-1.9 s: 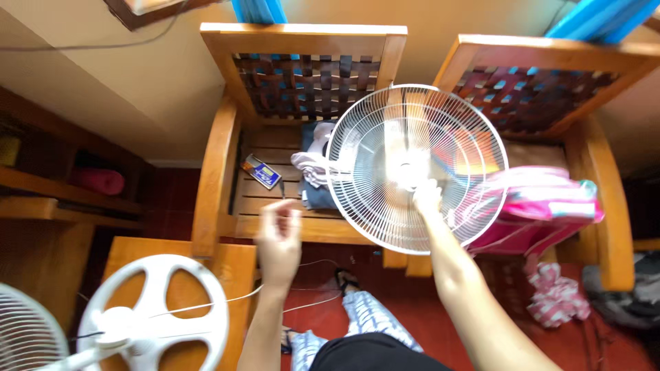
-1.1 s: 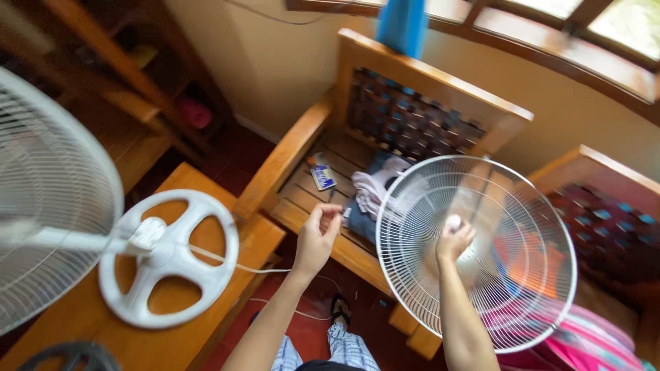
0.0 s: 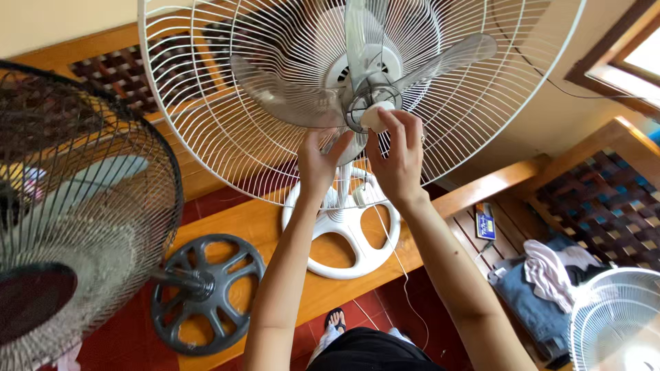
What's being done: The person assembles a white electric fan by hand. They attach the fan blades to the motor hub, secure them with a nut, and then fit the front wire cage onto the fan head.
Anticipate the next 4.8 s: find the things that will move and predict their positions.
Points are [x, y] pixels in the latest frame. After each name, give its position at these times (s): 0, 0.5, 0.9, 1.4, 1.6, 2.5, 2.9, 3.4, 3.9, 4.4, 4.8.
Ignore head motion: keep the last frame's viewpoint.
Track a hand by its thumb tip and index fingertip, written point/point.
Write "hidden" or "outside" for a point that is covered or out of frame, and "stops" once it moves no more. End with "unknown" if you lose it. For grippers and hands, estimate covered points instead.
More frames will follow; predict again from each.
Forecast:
white plastic blade nut: [375, 116] [373, 112] [380, 118] [377, 118] [371, 122] [371, 154] outside stops
translucent grey fan blades: [367, 99] [369, 96] [373, 103] [372, 105] [371, 108] [370, 112] [382, 109] [390, 129] hidden hidden hidden
left hand: [352, 135]/[336, 121] [354, 136]/[347, 122] [358, 139]/[351, 124] [355, 141]/[350, 123] [354, 143]/[349, 122] [356, 146]/[351, 128] [360, 146]/[354, 145] [391, 218]/[369, 199] outside outside outside
right hand: [374, 130]/[382, 109] [369, 128]/[373, 106] [369, 123]/[390, 113] [367, 128]/[389, 128] [360, 136]/[391, 110] [363, 147]/[388, 118] [474, 182]/[486, 174] [484, 290]/[491, 287] outside outside outside

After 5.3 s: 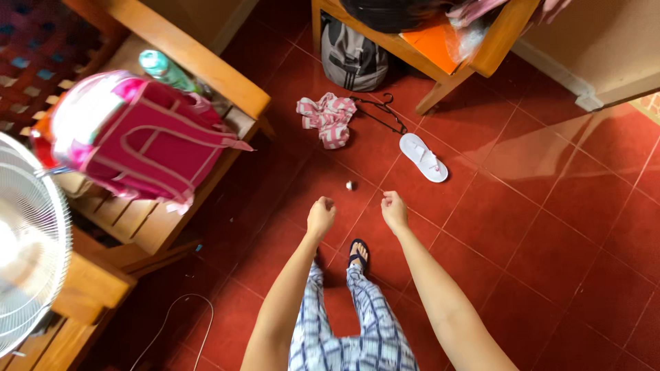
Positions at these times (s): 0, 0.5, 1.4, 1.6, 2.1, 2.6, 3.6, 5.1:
white plastic blade nut: [351, 185] [351, 185] [360, 163] [358, 163] [327, 153] [186, 311] outside outside
left hand: [334, 206]/[330, 202] [335, 191]/[331, 186] [339, 183]/[335, 179] [340, 176]/[337, 173] [316, 174]/[311, 170] [205, 324]/[195, 316] outside outside
right hand: [383, 195]/[385, 190] [373, 180]/[378, 169] [359, 162]/[361, 152] [358, 160]/[362, 151] [323, 157]/[329, 147] [185, 348]/[174, 329] outside outside

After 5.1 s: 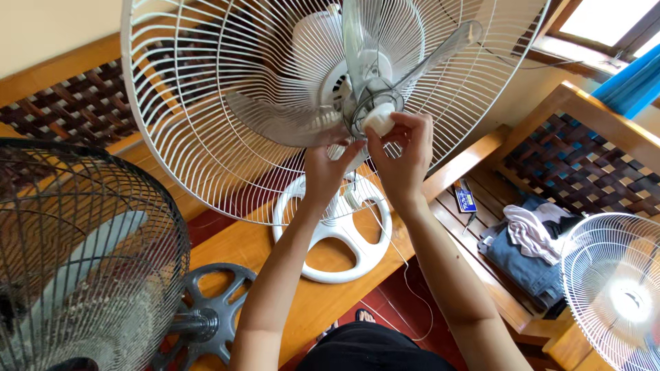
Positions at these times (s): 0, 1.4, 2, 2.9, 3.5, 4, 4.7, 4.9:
white plastic blade nut: [379, 121] [373, 116] [373, 115] [371, 116] [368, 117] [367, 117] [375, 121] [375, 121]
left hand: [363, 143]/[353, 128] [358, 139]/[348, 125] [356, 138]/[349, 126] [357, 139]/[349, 126] [355, 139]/[350, 129] [350, 139]/[347, 130] [318, 165]/[290, 145] [321, 210]/[311, 204]
right hand: [369, 130]/[394, 115] [366, 127]/[386, 110] [365, 127]/[392, 105] [363, 129]/[388, 107] [362, 131]/[378, 116] [355, 129]/[370, 119] [424, 119]/[427, 94] [374, 224]/[371, 220]

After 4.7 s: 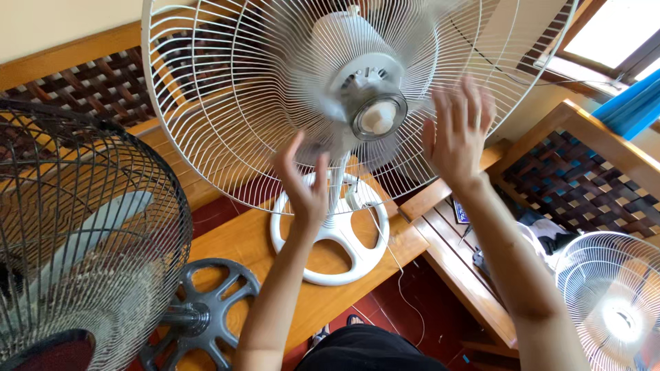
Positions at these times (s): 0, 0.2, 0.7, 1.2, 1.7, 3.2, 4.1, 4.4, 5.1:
white front wire cage: [622, 315] [622, 315] [622, 315] [622, 315] [622, 315] [658, 310] outside outside [533, 258]
translucent grey fan blades: [373, 108] [380, 114] [380, 114] [391, 117] [343, 91] stops
left hand: [327, 159]/[302, 138] [327, 203]/[319, 195] [349, 196]/[349, 185] [349, 203]/[350, 188] [383, 211]/[388, 202] [569, 305]/[589, 294] [485, 211]/[477, 205] [441, 200]/[414, 174] [316, 185]/[318, 195]
right hand: [432, 124]/[437, 100] [374, 223]/[372, 219] [449, 102]/[463, 62] [441, 101]/[450, 66] [440, 134]/[444, 96] [561, 339]/[562, 330] outside outside [434, 139]/[432, 112]

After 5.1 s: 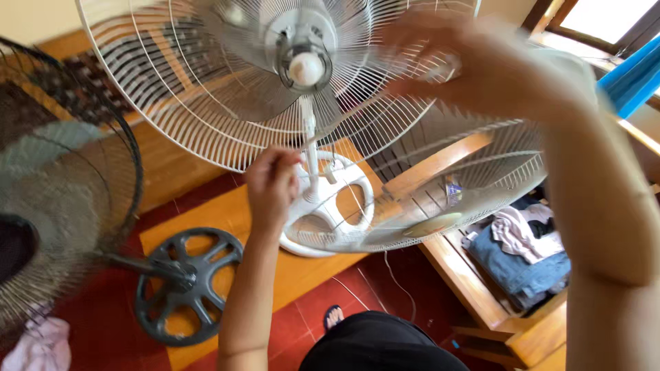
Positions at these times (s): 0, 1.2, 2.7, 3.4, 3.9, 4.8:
white front wire cage: [438, 175] [387, 108] [376, 109] [369, 118] [363, 112] [372, 111]
left hand: [294, 156]/[296, 165] [182, 191]/[182, 186] [191, 185]/[187, 177] [187, 195]/[188, 189] [164, 185]/[166, 174] [181, 184]/[182, 180]
right hand: [392, 97]/[392, 72] [556, 58]/[554, 53] [539, 69]/[538, 75] [540, 72]/[533, 71] [545, 64]/[538, 62] [538, 66]/[539, 67]

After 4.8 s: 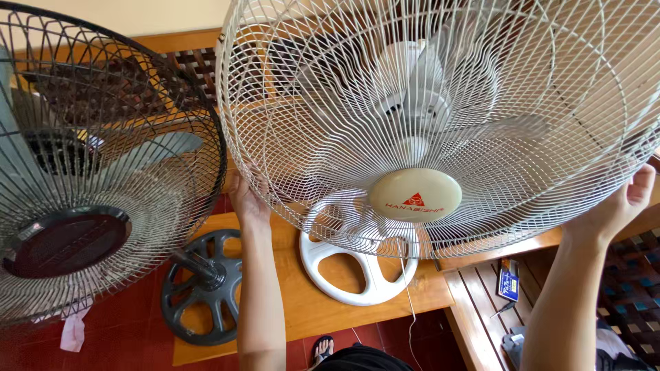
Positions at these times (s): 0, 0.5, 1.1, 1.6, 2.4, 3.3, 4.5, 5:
white front wire cage: [425, 155] [425, 150] [430, 150] [411, 153] [422, 153] [421, 167] [426, 153] [421, 132]
left hand: [244, 168]/[246, 166] [247, 170]/[245, 169] [253, 169]/[251, 169] [253, 173]/[248, 165] [256, 180]/[251, 180] [235, 154]/[208, 123] [221, 83]/[221, 78] [220, 80]/[206, 63]
right hand: [616, 165]/[618, 167] [613, 160]/[613, 160] [611, 154]/[615, 155] [614, 155]/[619, 162] [606, 148]/[609, 151] [283, 6]/outside outside outside

